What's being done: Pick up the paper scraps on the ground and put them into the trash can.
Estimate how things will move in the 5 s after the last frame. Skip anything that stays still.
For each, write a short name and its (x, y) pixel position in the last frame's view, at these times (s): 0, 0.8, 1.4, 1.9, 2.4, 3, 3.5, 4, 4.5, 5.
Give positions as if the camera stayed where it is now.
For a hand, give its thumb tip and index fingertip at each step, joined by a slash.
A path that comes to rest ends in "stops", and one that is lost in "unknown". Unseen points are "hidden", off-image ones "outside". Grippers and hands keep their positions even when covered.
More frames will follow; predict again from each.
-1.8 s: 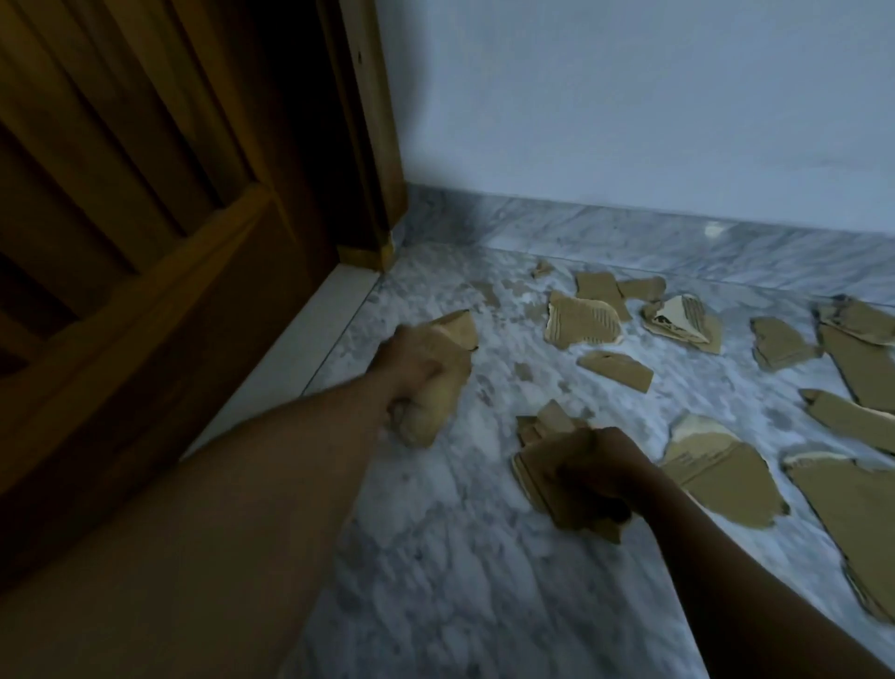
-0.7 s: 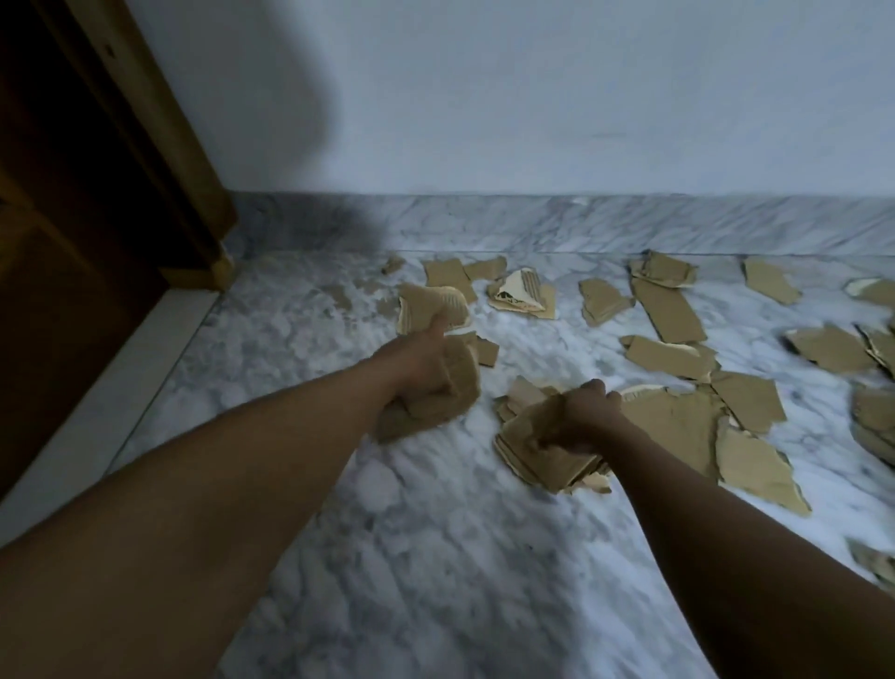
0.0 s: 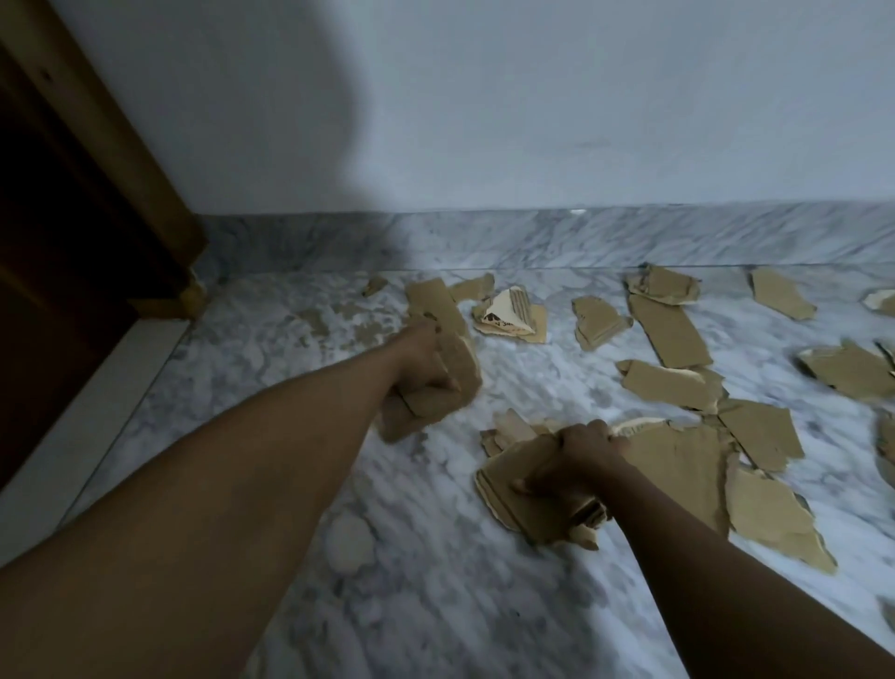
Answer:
bunch of cardboard scraps: (434, 381) (378, 495) outside hidden hidden hidden hidden hidden hidden hidden
stack of cardboard scraps: (534, 483) (498, 532) outside hidden hidden hidden hidden hidden hidden hidden
left hand: (457, 388)/(437, 334) (398, 448)/(346, 446) outside/(894, 379) unknown
right hand: (503, 478)/(553, 452) (491, 536)/(537, 508) outside unknown

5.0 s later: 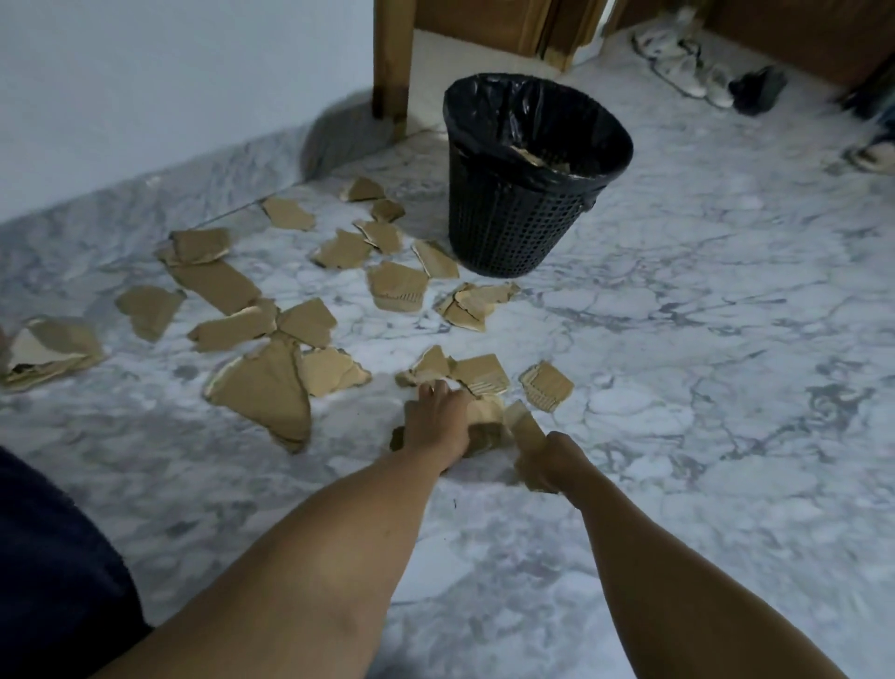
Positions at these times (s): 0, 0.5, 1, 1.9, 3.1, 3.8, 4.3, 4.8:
bunch of large cardboard scraps: (454, 431) (458, 462) (482, 468) (426, 385) (310, 383) (271, 384) (263, 210) (313, 213)
bunch of small cardboard scraps: (530, 445) (536, 382) (548, 399) (490, 464) (424, 470) (415, 442) (368, 395) (317, 382)
left hand: (451, 416)/(462, 399) (469, 476)/(435, 424) (486, 485)/(464, 442) (430, 404)/(395, 385) (319, 397)/(279, 411) (293, 393)/(246, 406) (258, 226)/(231, 216) (288, 205)/(274, 188)
right hand: (522, 464)/(529, 474) (532, 380)/(549, 373) (538, 394)/(542, 403) (491, 478)/(489, 471) (412, 479)/(435, 465) (402, 456)/(420, 441) (360, 396)/(387, 392) (295, 376)/(318, 364)

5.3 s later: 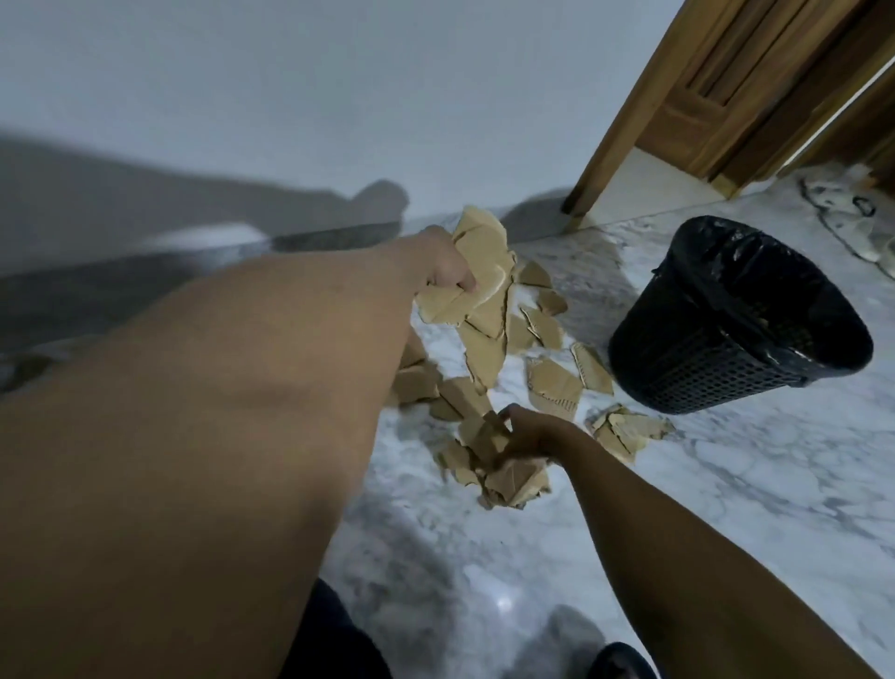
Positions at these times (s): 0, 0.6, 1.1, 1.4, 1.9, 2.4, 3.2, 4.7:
bunch of large cardboard scraps: (475, 287) (393, 435) (403, 431) (395, 441) (342, 446) (347, 447) (277, 381) (180, 409)
bunch of small cardboard scraps: (492, 462) (471, 469) (467, 399) (465, 406) (462, 414) (492, 418) (407, 429) (276, 381)
left hand: (486, 295)/(454, 270) (389, 419)/(376, 385) (399, 437)/(388, 378) (393, 439)/(383, 420) (344, 436)/(338, 408) (342, 436)/(340, 406) (277, 364)/(219, 326) (164, 381)/(98, 390)
right hand: (493, 465)/(500, 423) (463, 483)/(468, 452) (463, 404)/(468, 395) (450, 395)/(468, 385) (442, 422)/(460, 388) (484, 438)/(490, 414) (386, 425)/(407, 409) (265, 404)/(274, 376)

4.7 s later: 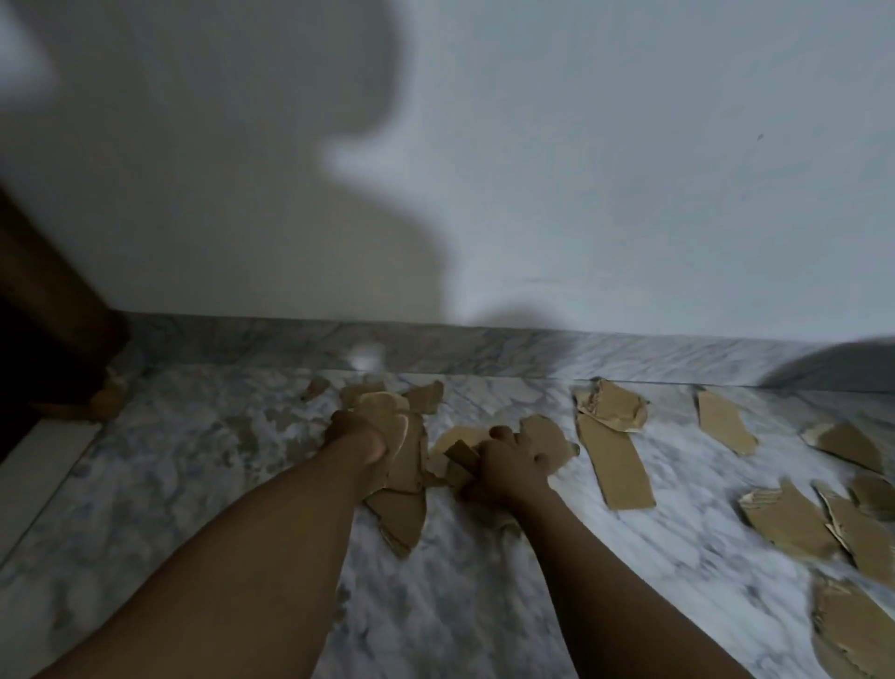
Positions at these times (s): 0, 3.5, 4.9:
bunch of large cardboard scraps: (392, 459) (350, 476) outside
bunch of small cardboard scraps: (475, 469) (517, 500) outside
left hand: (389, 431)/(346, 419) (369, 461)/(328, 420) outside
right hand: (459, 491)/(475, 462) (486, 495)/(521, 472) outside

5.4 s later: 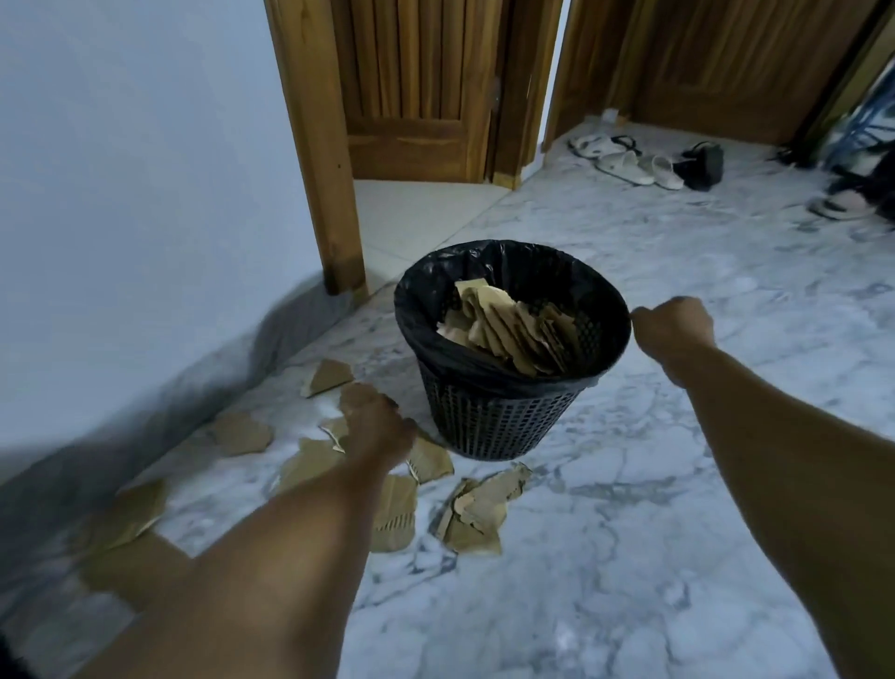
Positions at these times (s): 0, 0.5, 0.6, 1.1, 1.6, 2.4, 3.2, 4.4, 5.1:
bunch of flat cardboard scraps: (489, 498) (470, 511) (448, 503) (434, 480) (382, 505) (304, 461) (304, 439) (223, 455) (145, 513)
bunch of corrugated cardboard scraps: (466, 529) (489, 517) (483, 512) (499, 500) (436, 487) (391, 473) (401, 498) (342, 531) (278, 602)
left hand: (403, 420)/(393, 416) (466, 513)/(457, 508) (467, 526)/(457, 498) (438, 496)/(428, 488) (378, 518)/(378, 484) (324, 456)/(293, 464) (317, 432)/(298, 448) (228, 449)/(212, 463) (173, 504)/(111, 519)
right hand: (644, 315)/(653, 328) (497, 526)/(485, 487) (500, 527)/(490, 473) (519, 512)/(513, 515) (446, 491)/(459, 504) (410, 469)/(430, 461) (425, 483)/(442, 471) (333, 546)/(354, 521) (284, 590)/(300, 575)

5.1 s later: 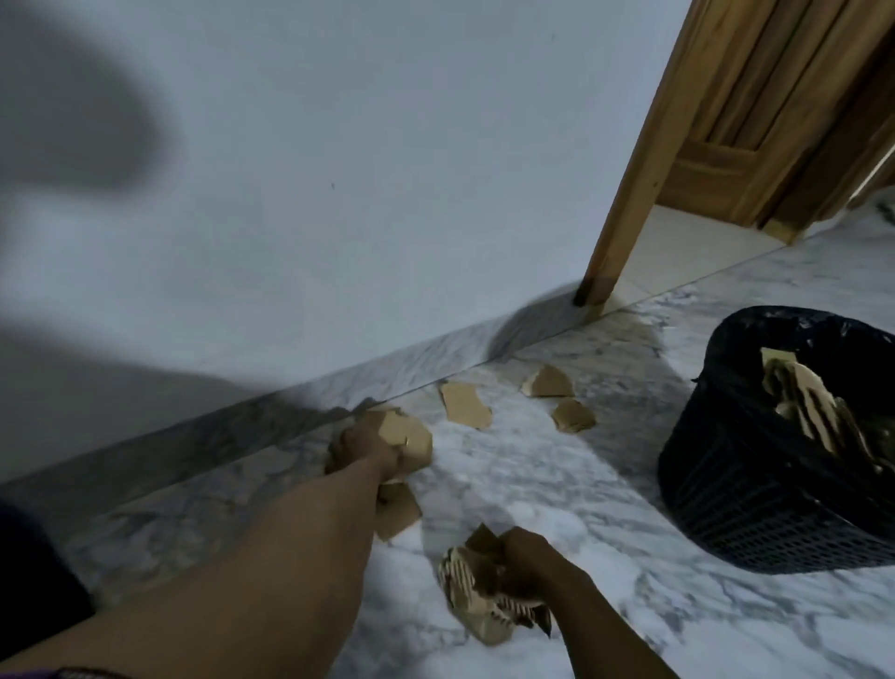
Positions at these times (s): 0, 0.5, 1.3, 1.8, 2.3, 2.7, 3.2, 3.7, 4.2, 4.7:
bunch of flat cardboard scraps: (392, 442) (457, 391) (378, 437) (371, 461) (445, 412) (471, 427) (471, 429) (477, 425) (601, 288) (871, 322)
bunch of corrugated cardboard scraps: (489, 588) (483, 527) (474, 446) (447, 426) (558, 422) (572, 436) (553, 408) (539, 429) (663, 284) outside
left hand: (411, 445)/(361, 432) (462, 401)/(451, 401) (393, 428)/(374, 419) (372, 449)/(363, 435) (444, 417)/(426, 407) (480, 425)/(460, 399) (486, 422)/(454, 403) (489, 428)/(457, 401) (610, 286)/(599, 285) outside/(869, 297)

